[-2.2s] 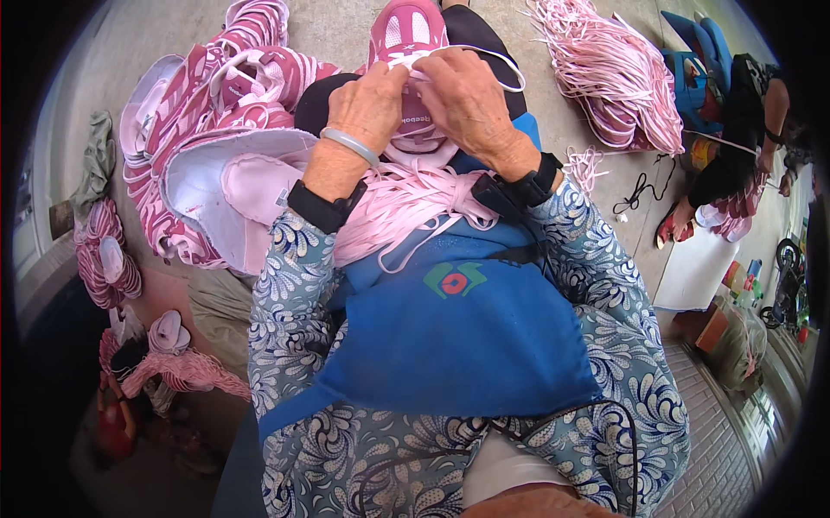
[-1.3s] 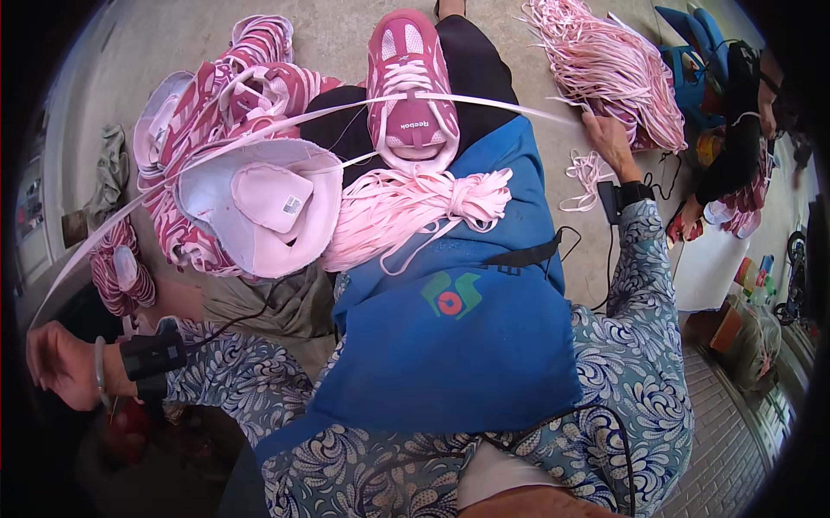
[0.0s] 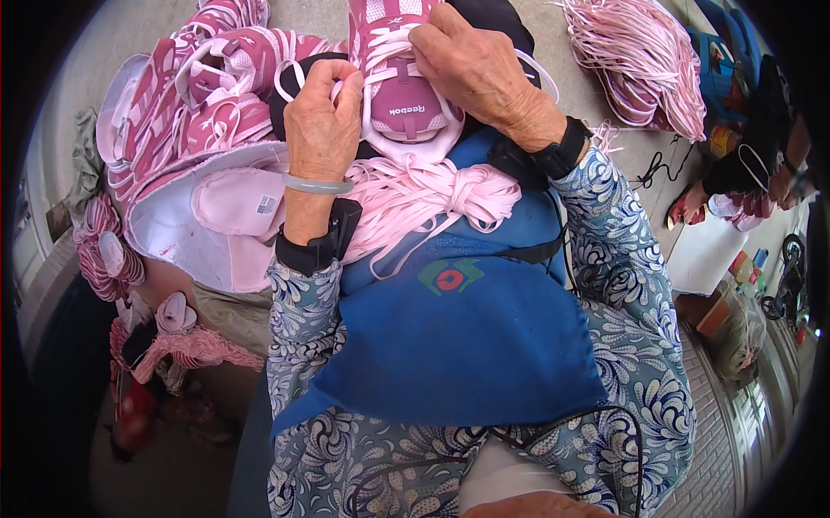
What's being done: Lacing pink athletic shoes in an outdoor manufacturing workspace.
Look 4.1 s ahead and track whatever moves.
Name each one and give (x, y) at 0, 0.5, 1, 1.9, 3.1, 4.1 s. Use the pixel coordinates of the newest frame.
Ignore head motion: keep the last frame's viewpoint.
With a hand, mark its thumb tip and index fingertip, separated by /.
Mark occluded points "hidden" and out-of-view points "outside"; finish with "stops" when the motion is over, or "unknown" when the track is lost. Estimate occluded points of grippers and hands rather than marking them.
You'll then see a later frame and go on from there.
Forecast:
pink Reebok shoe upper: (399, 67) (412, 86) (402, 86) (406, 82) (411, 78) (417, 76)
light pink shoelace: (389, 52) (407, 63) (397, 64) (402, 62) (411, 58) (414, 58)
left hand: (360, 76)/(350, 73) (379, 73)/(370, 65) (356, 65)/(360, 72) (366, 70)/(354, 68) (380, 72)/(382, 56) (388, 80)/(380, 70)
right hand: (425, 55)/(428, 41) (448, 85)/(443, 65) (446, 97)/(450, 73) (463, 99)/(463, 88) (466, 90)/(464, 80) (433, 85)/(431, 86)

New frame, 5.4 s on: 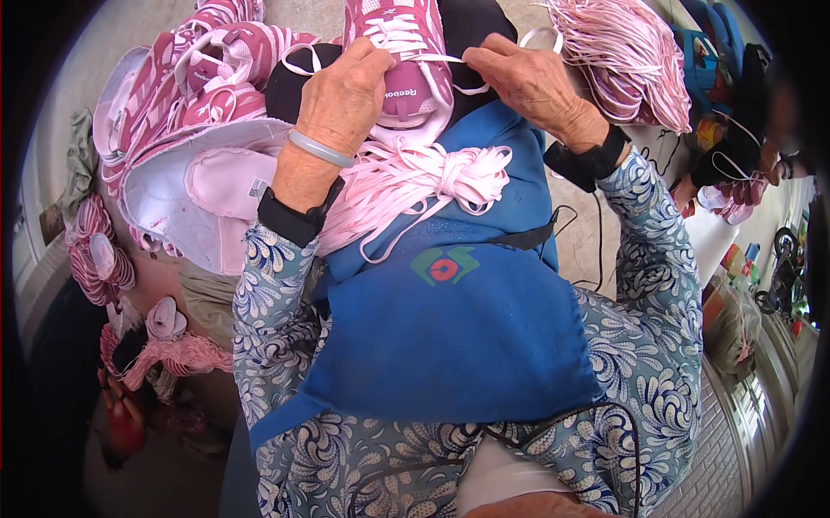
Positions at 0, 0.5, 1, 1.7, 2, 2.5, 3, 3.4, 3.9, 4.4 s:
light pink shoelace: (402, 47) (391, 42) (387, 54) (391, 49) (395, 47) (392, 45) (392, 46) (391, 45) (393, 44) (394, 32)
left hand: (383, 70)/(390, 60) (271, 33)/(281, 22) unknown
right hand: (485, 73)/(475, 57) (436, 54)/(439, 45) (488, 67)/(486, 44) (602, 16)/(581, 22) (494, 85)/(490, 76) (482, 105)/(474, 94) (449, 59)/(446, 51) (446, 54)/(449, 53) (432, 51)/(442, 50) (434, 65)/(442, 52)

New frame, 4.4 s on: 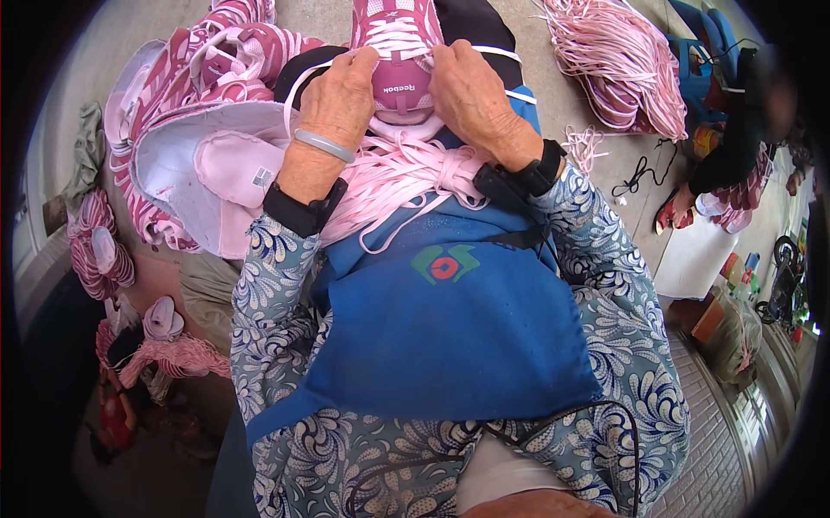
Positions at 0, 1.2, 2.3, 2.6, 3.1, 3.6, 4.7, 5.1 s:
light pink shoelace: (398, 43) (403, 59) (422, 96) (420, 99) (416, 106) (407, 87) (390, 102) (393, 56)
left hand: (365, 71)/(373, 52) (497, 267)/(497, 249) (401, 102)/(394, 117) (388, 59)/(378, 50) (366, 61)/(353, 62) (402, 100)/(417, 121) (263, 134)/(280, 169) unknown
right hand: (436, 75)/(443, 63) (497, 85)/(482, 112) (442, 112)/(428, 133) (420, 115)/(409, 141) (419, 137)/(428, 156) (393, 208)/(404, 201) (473, 48)/(461, 64) (492, 12)/(471, 6)

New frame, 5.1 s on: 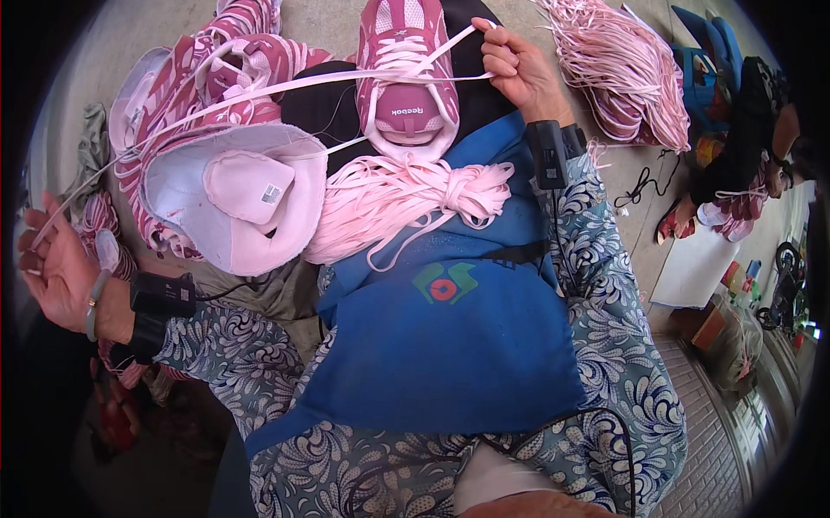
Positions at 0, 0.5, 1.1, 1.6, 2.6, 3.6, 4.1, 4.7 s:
pink Reebok shoe upper: (407, 78) (401, 82) (408, 78) (411, 78) (408, 79) (402, 60) (410, 58) (409, 57)
light pink shoelace: (401, 71) (401, 69) (407, 64) (410, 65) (407, 62) (404, 55) (413, 50) (414, 50)
right hand: (498, 25)/(478, 18) (513, 50)/(513, 39) (471, 87)/(470, 77) (465, 80)/(471, 80) (439, 112)/(459, 94) (399, 112)/(392, 100) (404, 90)/(408, 87) (420, 92)/(426, 84)

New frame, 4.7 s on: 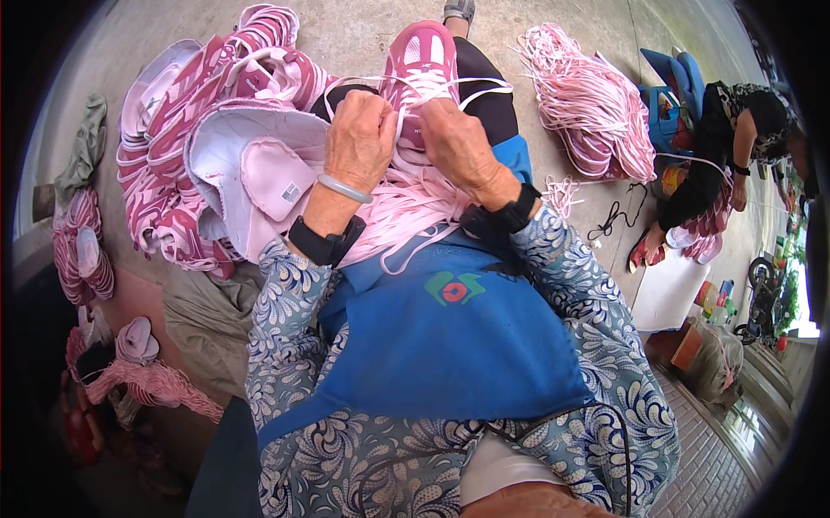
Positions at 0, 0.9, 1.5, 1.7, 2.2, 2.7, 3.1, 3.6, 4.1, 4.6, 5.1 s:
pink Reebok shoe upper: (419, 91) (426, 96) (419, 96) (417, 96) (423, 96) (416, 98) (419, 96) (420, 93) (417, 106) stops
light pink shoelace: (424, 84) (427, 93) (427, 111) (426, 110) (427, 104) (420, 98) (421, 104) (425, 97) (420, 104) (417, 103) (419, 93)
left hand: (400, 111)/(390, 106) (477, 174)/(481, 173) (464, 146)/(473, 161) (471, 158)/(479, 168) (428, 146)/(429, 146) (447, 166)/(459, 181) (407, 139)/(421, 159) (441, 158)/(445, 189) (351, 82)/(366, 98) (364, 127)/(359, 147) (394, 47)/(414, 47)
right hand: (426, 123)/(431, 116) (458, 218)/(458, 220) (557, 170)/(543, 173) (534, 188)/(523, 193) (397, 267)/(393, 266) (456, 159)/(441, 168) (461, 144)/(449, 153) (451, 122)/(418, 131) (496, 118)/(485, 120) (480, 163)/(472, 151) (455, 72)/(452, 65)

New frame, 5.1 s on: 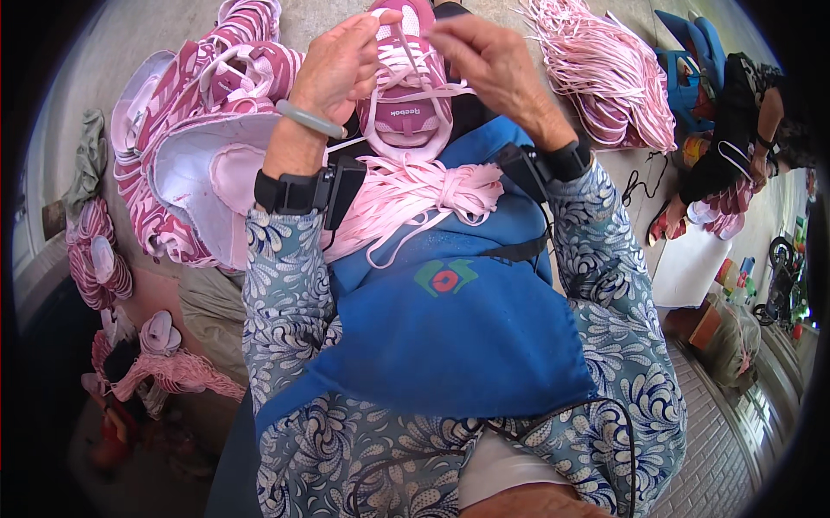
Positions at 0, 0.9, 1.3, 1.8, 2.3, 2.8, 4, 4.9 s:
pink Reebok shoe upper: (406, 83) (409, 80) (407, 84) (412, 86) (423, 78) (417, 78) (410, 66) (404, 70)
light pink shoelace: (406, 67) (409, 65) (402, 68) (412, 70) (424, 72) (418, 70) (417, 69) (404, 64)
left hand: (371, 21)/(397, 19) (337, 88)/(355, 97) (352, 107)/(353, 105) (359, 92)/(361, 85) (383, 96)/(382, 90) (386, 90)/(381, 84) (394, 102)/(378, 86) (435, 128)/(420, 132)
right hand: (442, 41)/(440, 34) (460, 91)/(457, 79) (451, 94)/(451, 86) (461, 102)/(474, 89) (479, 102)/(482, 94) (467, 104)/(462, 92) (419, 105)/(425, 102) (471, 81)/(470, 75)

